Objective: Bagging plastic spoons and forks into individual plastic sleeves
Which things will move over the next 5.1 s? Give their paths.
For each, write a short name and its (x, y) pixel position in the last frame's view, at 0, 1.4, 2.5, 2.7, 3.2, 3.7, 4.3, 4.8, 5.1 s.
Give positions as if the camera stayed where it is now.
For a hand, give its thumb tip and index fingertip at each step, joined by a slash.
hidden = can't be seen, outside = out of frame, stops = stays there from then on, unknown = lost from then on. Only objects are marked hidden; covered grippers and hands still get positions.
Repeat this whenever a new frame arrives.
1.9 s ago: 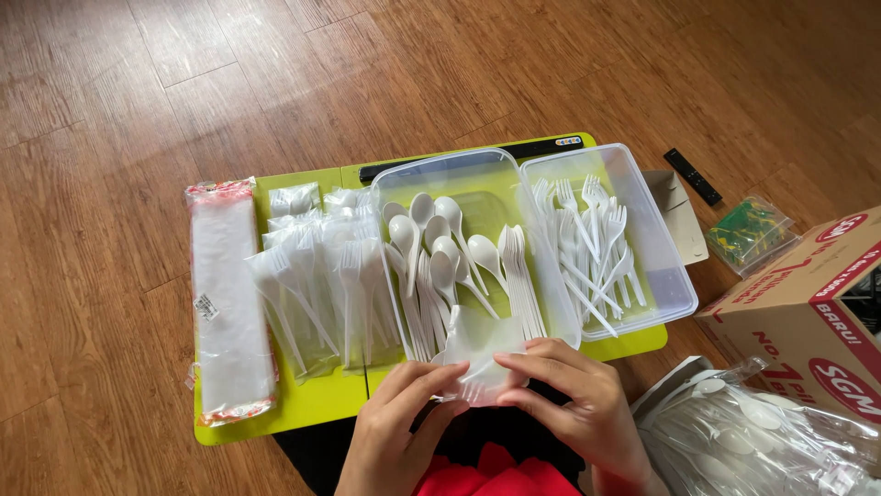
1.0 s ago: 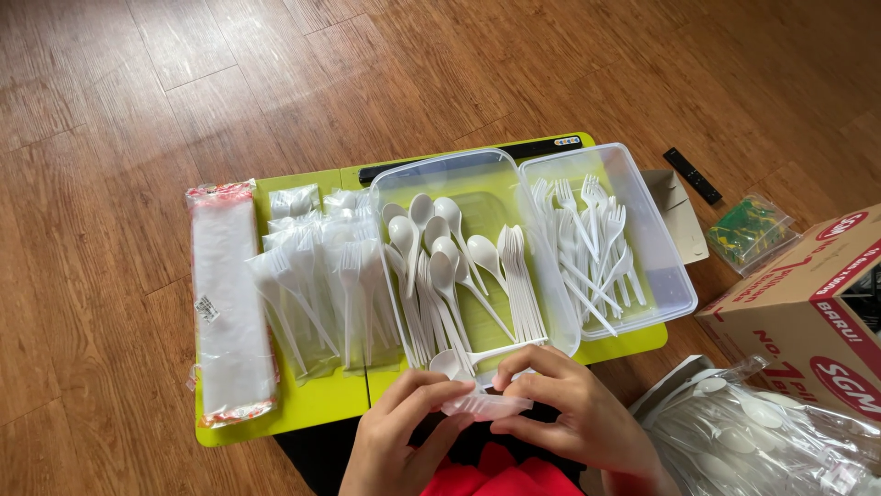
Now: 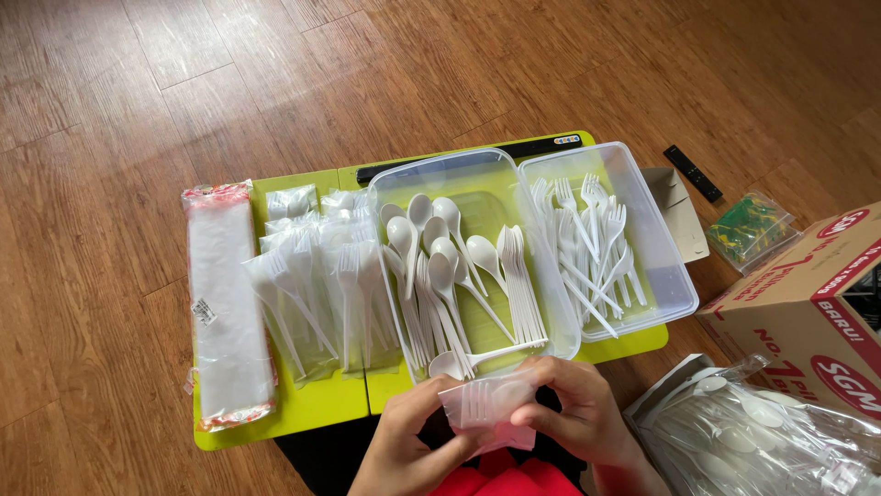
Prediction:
clear sleeve packed with fork and spoon: (490, 409) (480, 376) (329, 286) (327, 283) (301, 292) (299, 295) (302, 295) (299, 311) (299, 311)
left hand: (489, 429)/(473, 418) (460, 397)/(463, 388) (313, 299)/(309, 284) (315, 295)/(309, 281) (290, 305)/(271, 295) (295, 306)/(273, 285) (355, 299)/(289, 270) (232, 357)/(164, 364) (232, 368)/(177, 363)
right hand: (516, 415)/(521, 399) (508, 379)/(517, 367) (463, 350)/(462, 327) stops

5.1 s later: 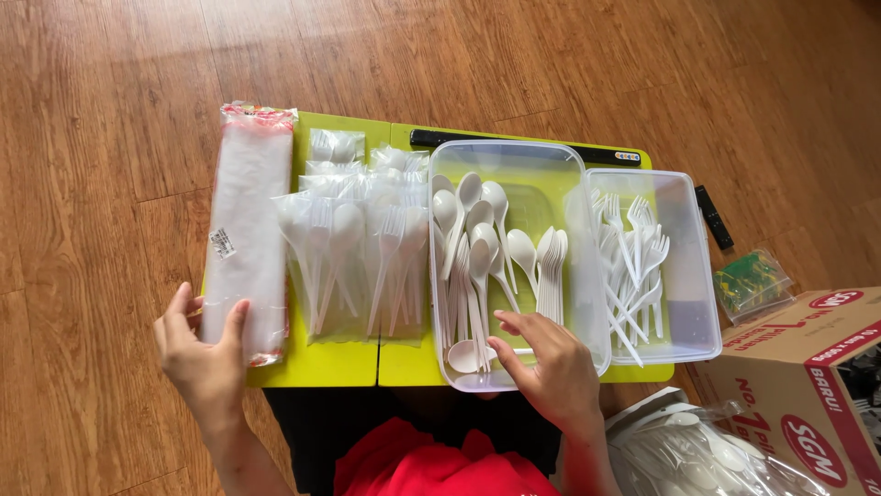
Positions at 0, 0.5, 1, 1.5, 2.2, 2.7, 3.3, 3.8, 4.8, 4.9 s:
clear plastic sleeve: hidden (233, 295) (260, 357) (517, 449) (553, 335) (546, 333) (541, 340) (542, 346) (552, 348) (567, 349)
white plastic fork: hidden hidden hidden hidden hidden hidden (656, 262) (668, 256) (621, 285) (612, 292)
left hand: (241, 304)/(185, 286) (209, 322)/(180, 331) (279, 376)/(257, 377) outside/(496, 405) (548, 322)/(536, 327) (544, 318)/(539, 271) (547, 326)/(539, 277) (548, 324)/(542, 283) (548, 325)/(539, 328) (553, 329)/(553, 319)
right hand: (491, 341)/(496, 318) (492, 342)/(496, 319) (493, 352)/(506, 318) (500, 442)/(498, 408) (652, 301)/(670, 278) (604, 288)/(613, 271) (648, 277)/(653, 262) (673, 275)/(673, 262) (673, 338)/(661, 325) (641, 355)/(646, 341)

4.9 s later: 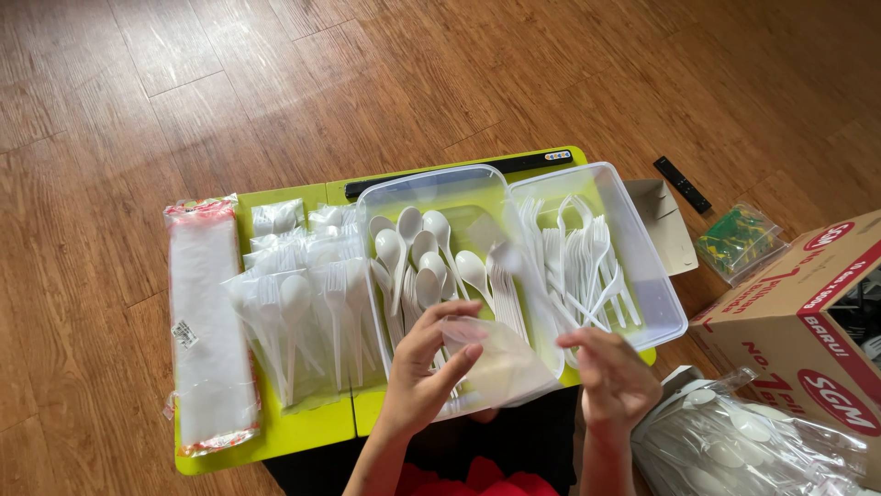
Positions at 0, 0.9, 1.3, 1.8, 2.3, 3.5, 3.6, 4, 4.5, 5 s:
clear plastic sleeve: (498, 364) (520, 447) (486, 377) (490, 380) (485, 370) (477, 379) (477, 379) (482, 378) (471, 396) (457, 388)
white plastic fork: (540, 296) (531, 412) (660, 343) (602, 335) (590, 310) (578, 301) (576, 307) (516, 331) (474, 354) (458, 368)
left hand: (479, 347)/(483, 337) (531, 434)/(515, 430) (491, 370)/(487, 319) (480, 357)/(493, 343) (483, 354)/(476, 335) (490, 364)/(476, 338) (491, 365)/(476, 339) (490, 362)/(473, 331) (458, 345)/(470, 328) (418, 322)/(429, 321)
right hand: (581, 351)/(579, 337) (541, 377)/(540, 370) (725, 329)/(723, 329) (668, 335)/(679, 331) (657, 305)/(670, 308) (641, 277)/(661, 276) (631, 279)/(651, 275) (544, 288)/(565, 262) (506, 292)/(504, 280) (460, 299)/(459, 258)

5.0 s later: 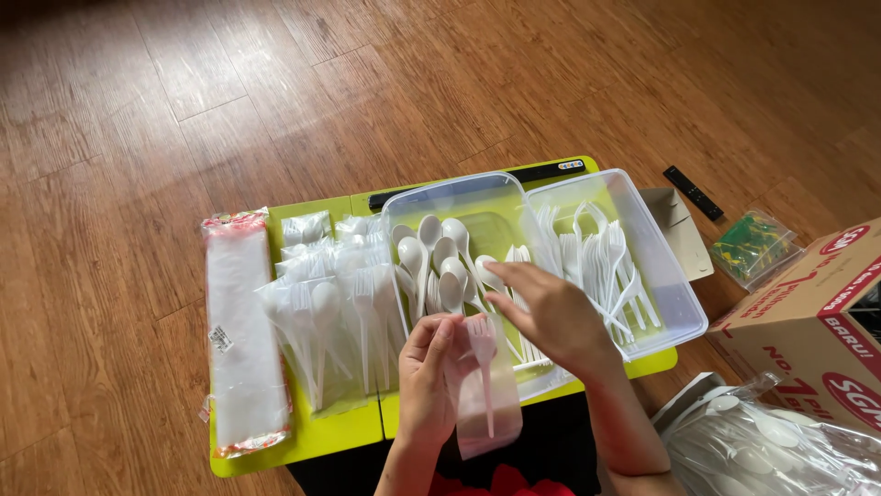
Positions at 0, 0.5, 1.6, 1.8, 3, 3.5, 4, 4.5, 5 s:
white plastic fork: (486, 369) (486, 359) (483, 357) (482, 357) (492, 379) (494, 382) (495, 380) (494, 378) (484, 393)
white plastic spoon: hidden hidden hidden (525, 313) (575, 266) (542, 268) (563, 256) (509, 344) (506, 361)
left hand: (446, 325)/(457, 325) (446, 317)/(460, 318) (464, 323)/(467, 294) (467, 324)/(469, 295) (504, 347)/(483, 301) (496, 341)/(483, 297) (496, 343)/(487, 304) (479, 329)/(485, 297) (491, 340)/(496, 308)
right hand: (486, 303)/(484, 264) (525, 317)/(513, 317) (530, 278)/(522, 280) (529, 304)/(526, 295) (575, 247)/(611, 235) (540, 245)/(568, 231) (563, 226)/(594, 222) (497, 303)/(482, 282) (505, 310)/(502, 302)

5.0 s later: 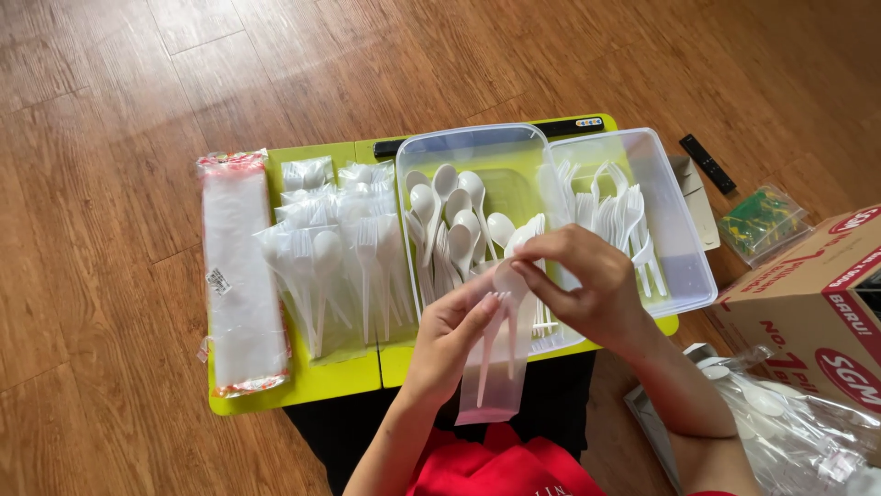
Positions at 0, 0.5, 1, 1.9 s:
clear plastic sleeve: (496, 347) (496, 345) (520, 362) (486, 385)
white plastic fork: (487, 344) hidden hidden (487, 399)
white plastic spoon: (512, 314) hidden hidden (506, 394)
left hand: (497, 294)/(504, 262) (506, 329)/(520, 289) (511, 378)/(535, 335) (473, 351)/(480, 342)
right hand: (515, 262)/(513, 252) (517, 326)/(516, 313) (562, 345)/(565, 338) (492, 351)/(486, 337)

